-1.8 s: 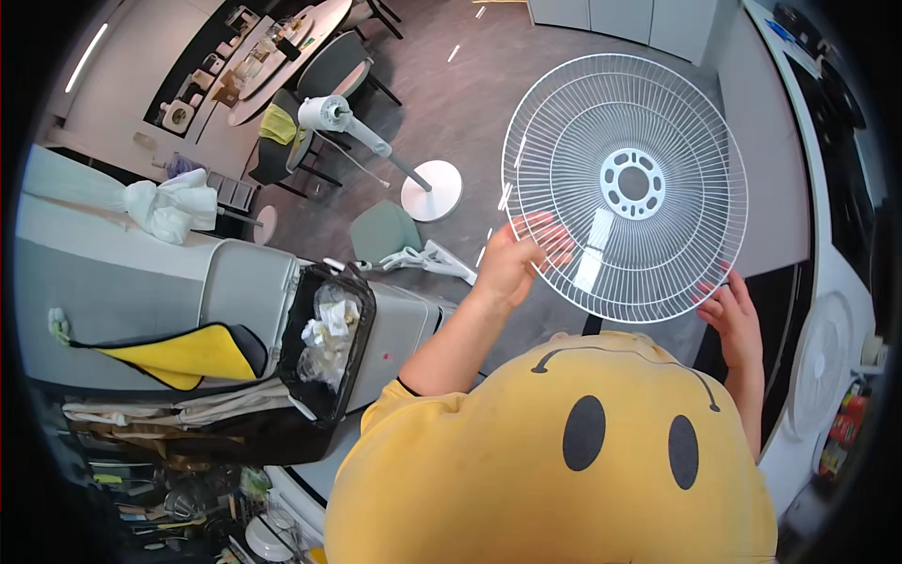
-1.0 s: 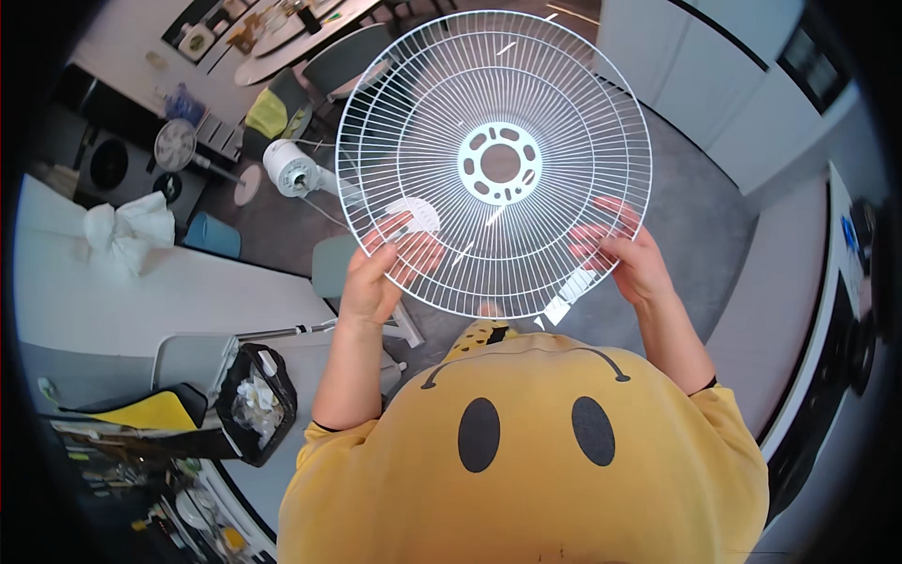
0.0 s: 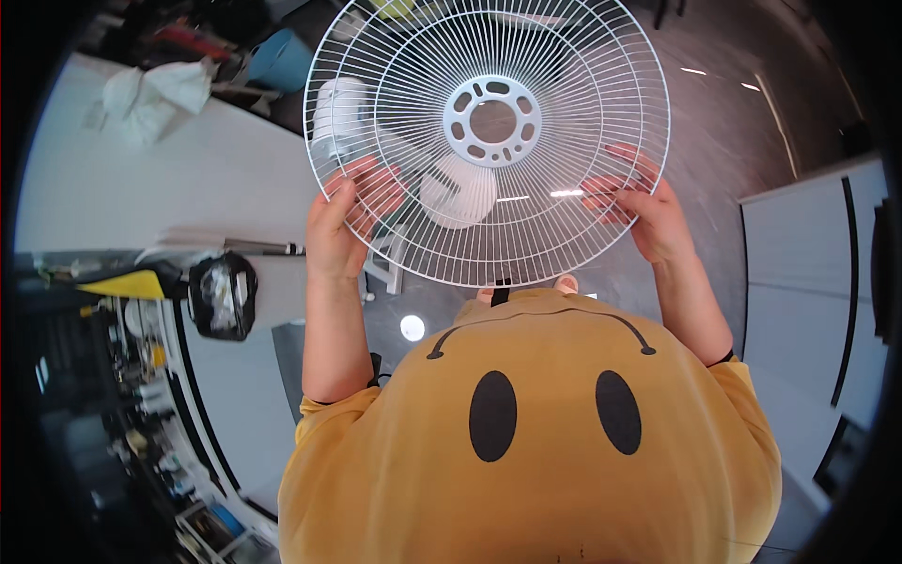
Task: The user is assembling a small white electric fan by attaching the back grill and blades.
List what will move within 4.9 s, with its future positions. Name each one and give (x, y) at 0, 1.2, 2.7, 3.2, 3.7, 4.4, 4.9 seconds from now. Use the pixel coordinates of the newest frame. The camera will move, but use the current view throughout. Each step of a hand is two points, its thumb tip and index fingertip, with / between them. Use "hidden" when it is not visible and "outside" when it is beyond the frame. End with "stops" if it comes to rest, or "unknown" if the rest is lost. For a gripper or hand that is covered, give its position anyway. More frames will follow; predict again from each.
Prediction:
white wire back grill: (492, 123) (371, 208) (350, 151) (350, 145) stops
left hand: (344, 179)/(371, 160) (317, 222)/(286, 175) (275, 161)/(277, 158) (273, 156)/(272, 151) (273, 162)/(275, 157) (275, 156)/(279, 154) (281, 160)/(288, 159)
right hand: (621, 194)/(611, 149) (425, 168)/(402, 156) (429, 142)/(427, 140) (432, 137)/(430, 135) (427, 130)/(426, 128) (425, 132)/(425, 129) (415, 116)/(416, 114)

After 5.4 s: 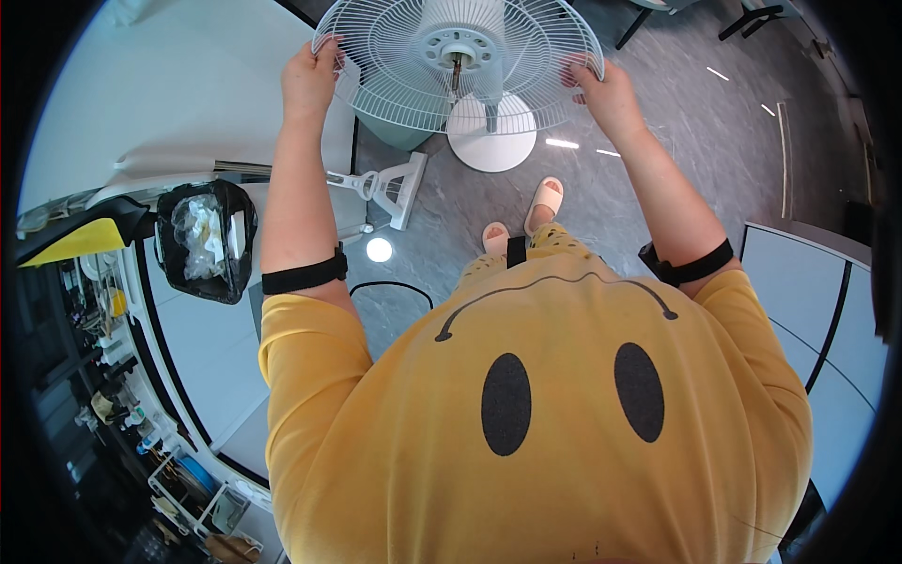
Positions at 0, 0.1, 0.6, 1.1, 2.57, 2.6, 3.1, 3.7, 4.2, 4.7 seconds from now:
white wire back grill: (458, 51) (459, 50) (461, 50) (466, 59) (405, 158) (410, 153) (397, 199) (431, 104) (435, 63) (476, 43)
white plastic retaining nut: hidden hidden hidden hidden outside outside outside outside (722, 101) (489, 111)
left hand: (334, 43)/(338, 43) (333, 42)/(337, 42) (363, 29)/(344, 0) (350, 42)/(351, 27) (277, 117)/(268, 122) (285, 107)/(271, 114) (269, 157)/(256, 168) (298, 77)/(289, 73) (319, 45)/(297, 54) (379, 3)/(348, 13)
right hand: (572, 66)/(564, 62) (574, 66)/(565, 63) (572, 64)/(570, 62) (559, 107)/(566, 43) outside outside outside (737, 8)/(726, 1) (738, 112)/(698, 79) (501, 110)/(497, 106)

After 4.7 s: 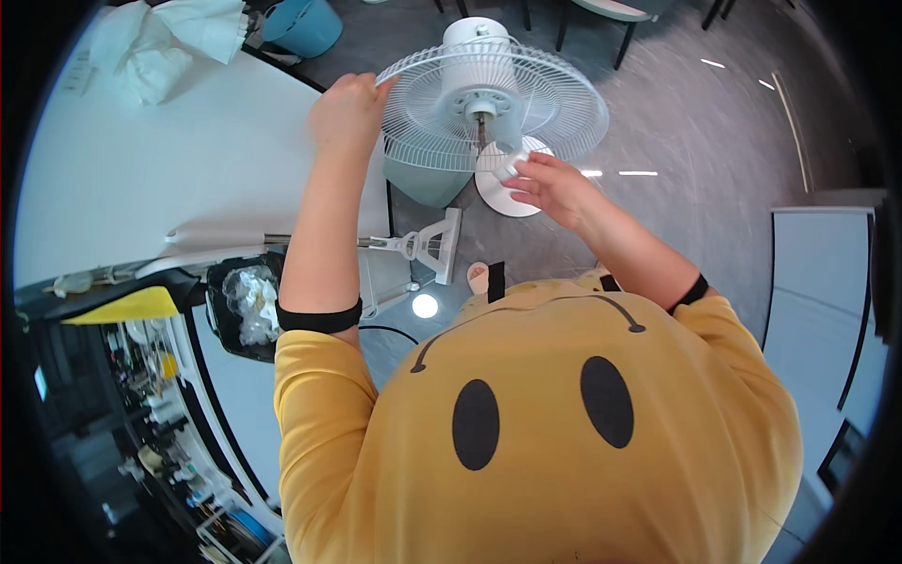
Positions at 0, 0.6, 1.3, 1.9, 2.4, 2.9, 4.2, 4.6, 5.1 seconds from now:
white plastic retaining nut: (510, 166) (487, 118) stops
right hand: (521, 163)/(516, 158) (487, 118)/(493, 125) (505, 110)/(490, 120) (510, 110)/(482, 117) (517, 110)/(487, 120) (513, 109)/(485, 123) (510, 105)/(495, 124) (509, 109)/(493, 128) (495, 113)/(498, 126)

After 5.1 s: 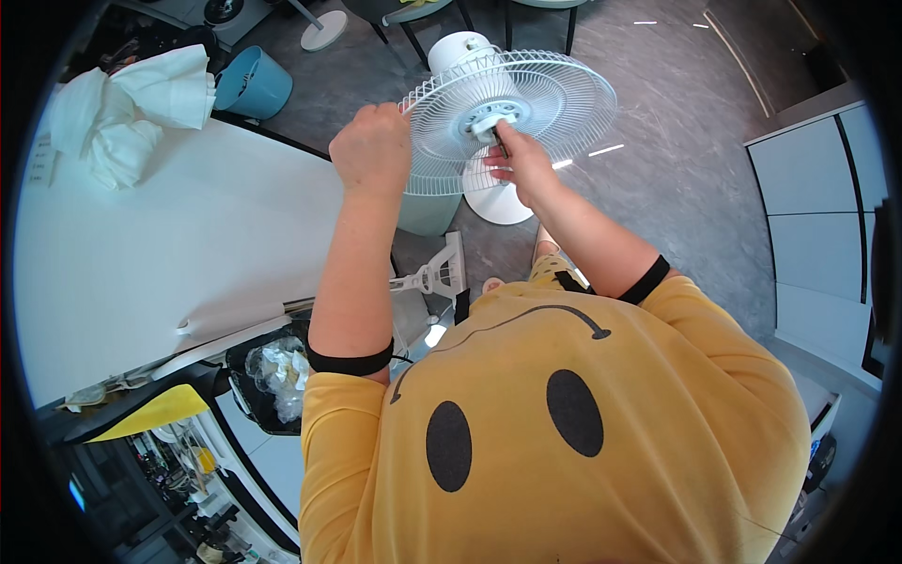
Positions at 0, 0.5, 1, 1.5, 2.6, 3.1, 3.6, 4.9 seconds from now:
right hand: (499, 123)/(499, 136) (516, 128)/(485, 152) (505, 127)/(490, 148) (500, 127)/(481, 154) (486, 127)/(504, 130) (499, 118)/(483, 142) (508, 117)/(491, 142) (499, 114)/(497, 148)

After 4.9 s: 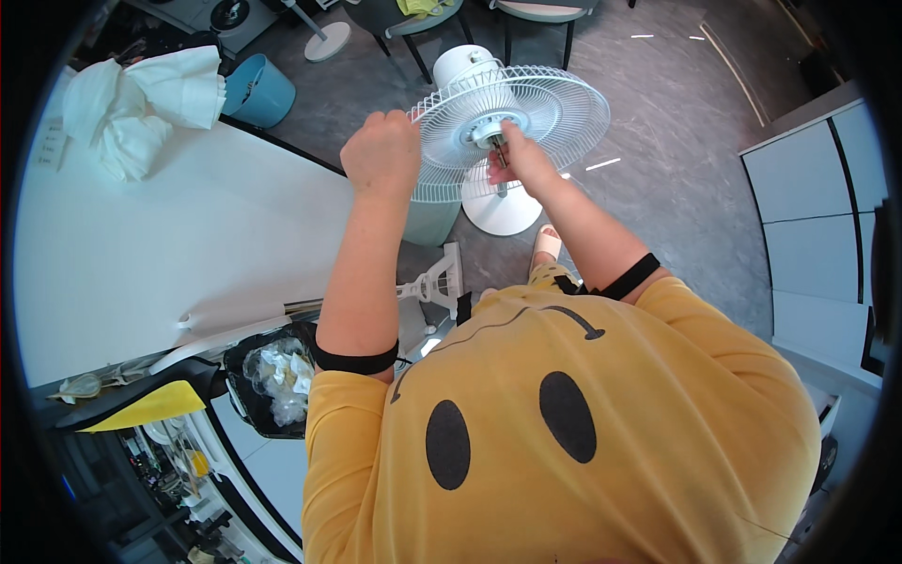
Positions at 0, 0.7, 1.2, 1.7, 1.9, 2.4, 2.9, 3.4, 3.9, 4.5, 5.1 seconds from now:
white wire back grill: (498, 130) (500, 137) (502, 138) (500, 147) (492, 151) (526, 137) (547, 129) stops
white plastic retaining nut: (490, 134) (498, 139) (490, 144) (496, 149) (491, 154) (529, 140) (534, 131) (537, 129) (542, 127) (553, 125) (543, 126)
white pedestal fan body: (471, 80) (471, 80) (471, 80) (483, 81) (480, 79) (486, 88) (485, 95) (483, 95) (488, 96) (491, 98) (481, 103)
left hand: (412, 129)/(397, 135) (420, 139)/(402, 144) (416, 145)/(402, 149) (391, 108)/(391, 109) (424, 71)/(417, 71) (441, 83)/(440, 92) (451, 84)/(439, 70) (450, 83)/(441, 76) (453, 88)/(443, 80) (458, 94)/(443, 81) (425, 107)/(405, 93)
right hand: (497, 124)/(495, 157) (486, 139)/(512, 157) (504, 133)/(494, 163) (510, 139)/(492, 168) (508, 144)/(481, 168) (534, 117)/(519, 156) (544, 158)/(564, 126) (530, 151)/(544, 118) (532, 152)/(543, 120) (534, 142)/(550, 115) (629, 269)/(639, 262)

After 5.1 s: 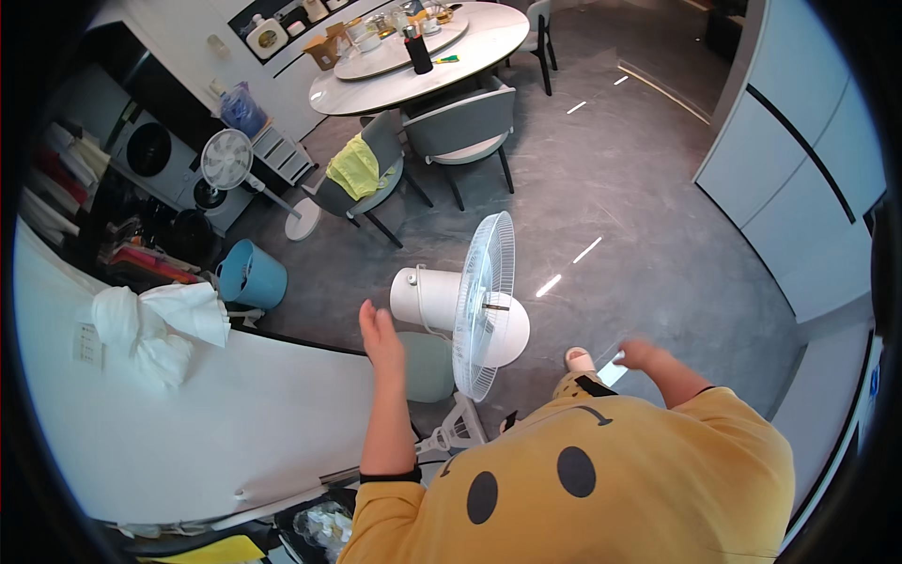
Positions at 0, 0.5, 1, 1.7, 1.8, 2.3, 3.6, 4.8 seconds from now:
left hand: (383, 313)/(367, 301) (410, 457)/(399, 448) (574, 558)/(577, 553) outside outside outside unknown
right hand: (612, 366)/(621, 355) (603, 295)/(606, 289) (597, 324)/(596, 318) (579, 373)/(576, 365) (575, 389)/(573, 382) (508, 509)/(508, 502) (565, 548)/(566, 536) (621, 528)/(592, 541)

